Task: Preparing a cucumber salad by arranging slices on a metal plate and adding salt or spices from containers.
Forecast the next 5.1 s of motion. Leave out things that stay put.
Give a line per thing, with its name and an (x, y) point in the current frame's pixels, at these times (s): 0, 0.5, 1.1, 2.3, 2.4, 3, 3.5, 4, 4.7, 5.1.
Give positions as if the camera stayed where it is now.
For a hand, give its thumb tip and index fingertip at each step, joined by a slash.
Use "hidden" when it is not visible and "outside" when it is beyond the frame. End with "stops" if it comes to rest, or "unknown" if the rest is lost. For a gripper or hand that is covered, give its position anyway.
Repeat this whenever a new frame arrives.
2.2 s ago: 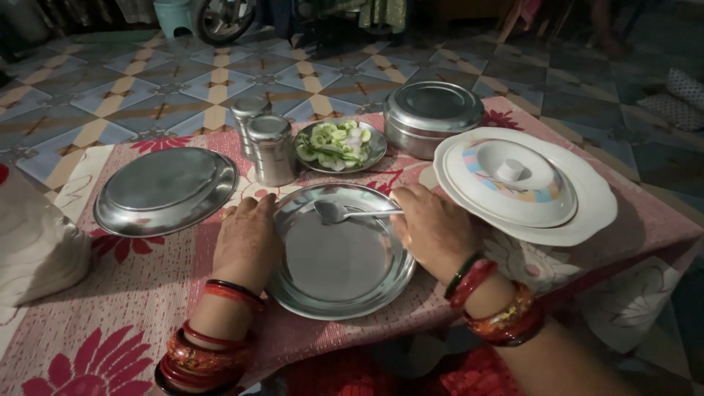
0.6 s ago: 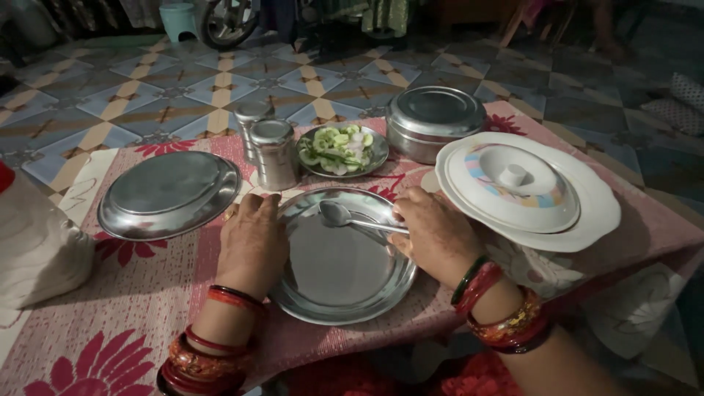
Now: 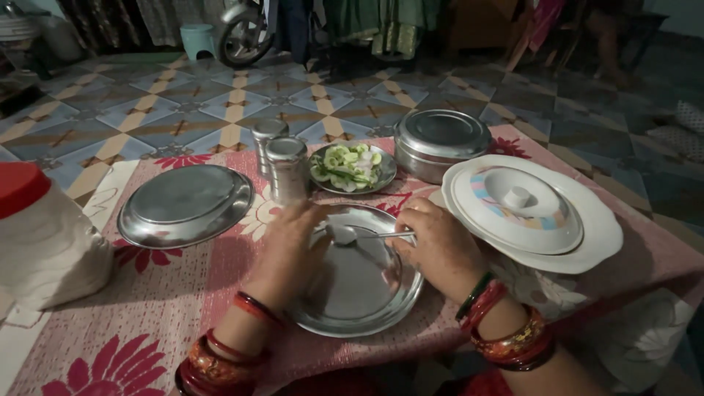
steel spoon: (374, 235) (368, 233) (316, 228) (308, 224) stops
pale cucumber slice: hidden hidden hidden hidden hidden hidden (339, 167) (342, 226) (338, 234) (338, 234)
left hand: (327, 237)/(330, 211) (355, 245)/(358, 240) (314, 228)/(323, 231) (307, 222)/(318, 221) (304, 225)/(319, 222) (304, 223)/(318, 219) (300, 226)/(316, 219) (302, 226)/(314, 224) (293, 229)/(312, 220) (297, 224)/(312, 218)
right hand: (389, 244)/(401, 230) (370, 239)/(375, 229) (366, 177)/(366, 171) (349, 177)/(350, 170) (347, 178)/(346, 172) (341, 188)/(353, 177) (339, 178)/(349, 163) (352, 237)/(342, 220) (343, 208)/(341, 198) (342, 169)/(330, 158)

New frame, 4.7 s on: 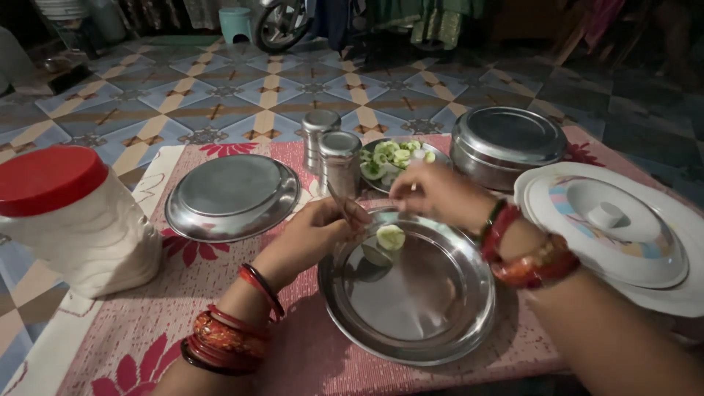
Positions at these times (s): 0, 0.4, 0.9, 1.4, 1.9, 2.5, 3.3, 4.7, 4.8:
steel spoon: (353, 222) (356, 223) (352, 223) (350, 224) (346, 226) (341, 232) (341, 238) (338, 235) (337, 233)
green cucumber slice: hidden hidden hidden (373, 168) (378, 162) (377, 241) (369, 245) stops
left hand: (346, 229)/(365, 221) (350, 225)/(365, 219) (347, 227)/(365, 221) (347, 227)/(364, 222) (342, 226)/(358, 223) (343, 229)/(357, 232) stops
right hand: (397, 210)/(395, 199) (393, 167)/(380, 154) (384, 177)/(382, 161) (380, 184)/(378, 156) (381, 177)/(379, 150) (390, 253)/(373, 230) (387, 227)/(377, 205) (380, 167)/(384, 159) (375, 170)/(382, 165)

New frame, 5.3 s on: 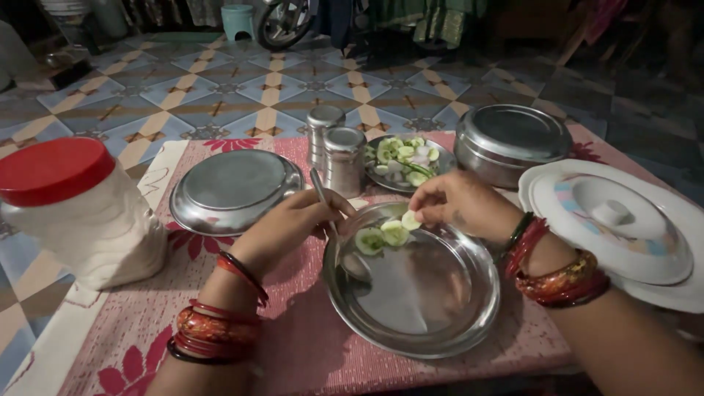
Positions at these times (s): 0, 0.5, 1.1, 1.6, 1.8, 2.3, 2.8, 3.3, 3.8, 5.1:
white onion slice: hidden hidden hidden hidden hidden (399, 147) (382, 221) (382, 229) stops
right hand: (417, 218)/(413, 213) (417, 224)/(416, 218) (420, 182)/(417, 176) (406, 166)/(392, 160) (407, 162)/(398, 158) (392, 153)/(396, 150) (387, 215)/(384, 213) (386, 222)/(389, 221) (406, 162)/(395, 158) (409, 162)/(402, 153)

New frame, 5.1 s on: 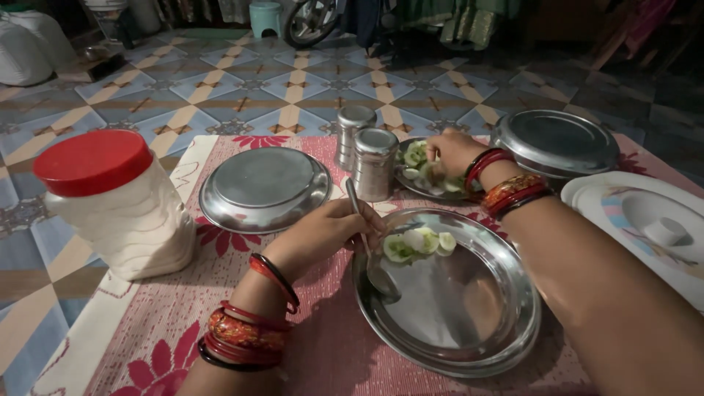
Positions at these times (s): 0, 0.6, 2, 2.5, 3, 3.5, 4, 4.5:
round cucumber slice: (436, 171) (443, 208) (444, 240) stops
pinkish onion slice: hidden hidden hidden hidden (430, 214) (430, 238) stops
right hand: (441, 170)/(434, 160) (451, 199)/(443, 195) (421, 188)/(426, 178) (432, 176)/(433, 168) (434, 214)/(432, 210) (435, 250)/(434, 238) (451, 228)/(450, 222) (454, 239)/(454, 234)

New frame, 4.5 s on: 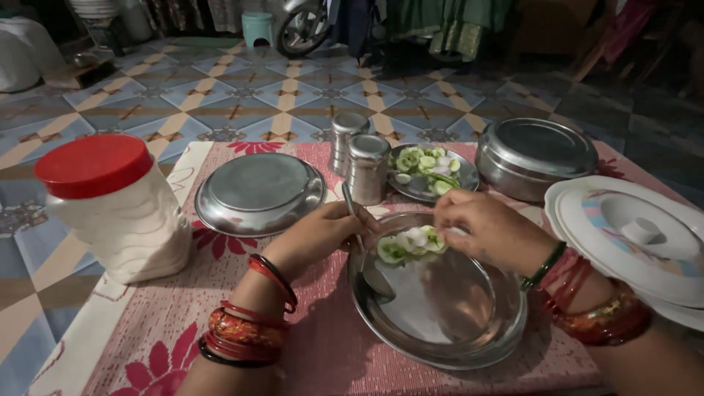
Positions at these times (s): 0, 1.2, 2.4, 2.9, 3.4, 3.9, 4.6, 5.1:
green chili: (442, 178) (442, 178) (442, 178) (442, 178) (442, 178) (443, 183) (456, 216) (459, 247)
right hand: (440, 239)/(441, 234) (434, 171)/(452, 163) (399, 238)/(400, 225) (410, 259)/(399, 243) (455, 180)/(454, 175) (471, 176)/(475, 176) (482, 232)/(482, 228) (477, 266)/(480, 254)

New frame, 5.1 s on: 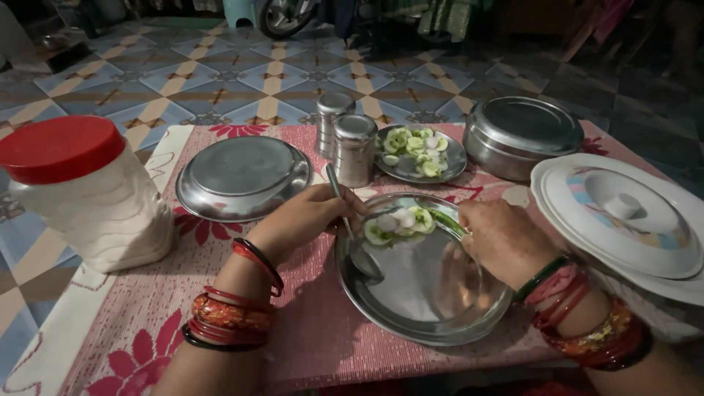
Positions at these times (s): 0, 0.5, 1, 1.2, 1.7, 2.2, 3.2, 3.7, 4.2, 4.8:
steel spoon: (345, 220) (346, 221) (349, 213) (359, 217) (382, 220) (428, 214) (471, 211) (485, 220) (498, 227) (482, 230)
large steel plate: (424, 268) (424, 268) (424, 268) (424, 268) (424, 268) (424, 268) (424, 268) (424, 268) (426, 264) (423, 253)
green chili: (447, 221) (445, 222) hidden hidden hidden hidden hidden (512, 235) stops
left hand: (350, 206)/(364, 214) (348, 205)/(364, 215) (347, 195)/(363, 201) (356, 199)/(373, 206) (378, 212)/(398, 214) (381, 198)/(391, 185) (421, 243)/(414, 238) (408, 222)/(399, 231) (413, 314)/(394, 251) (415, 325)/(389, 234)
right hand: (465, 241)/(467, 229) (463, 245)/(470, 243) (436, 236)/(434, 231) (410, 245)/(403, 228) (399, 255)/(391, 229) (422, 233)/(423, 230) (467, 211)/(465, 208) (514, 203)/(491, 213) (516, 208)/(500, 214) (491, 231)/(482, 228)

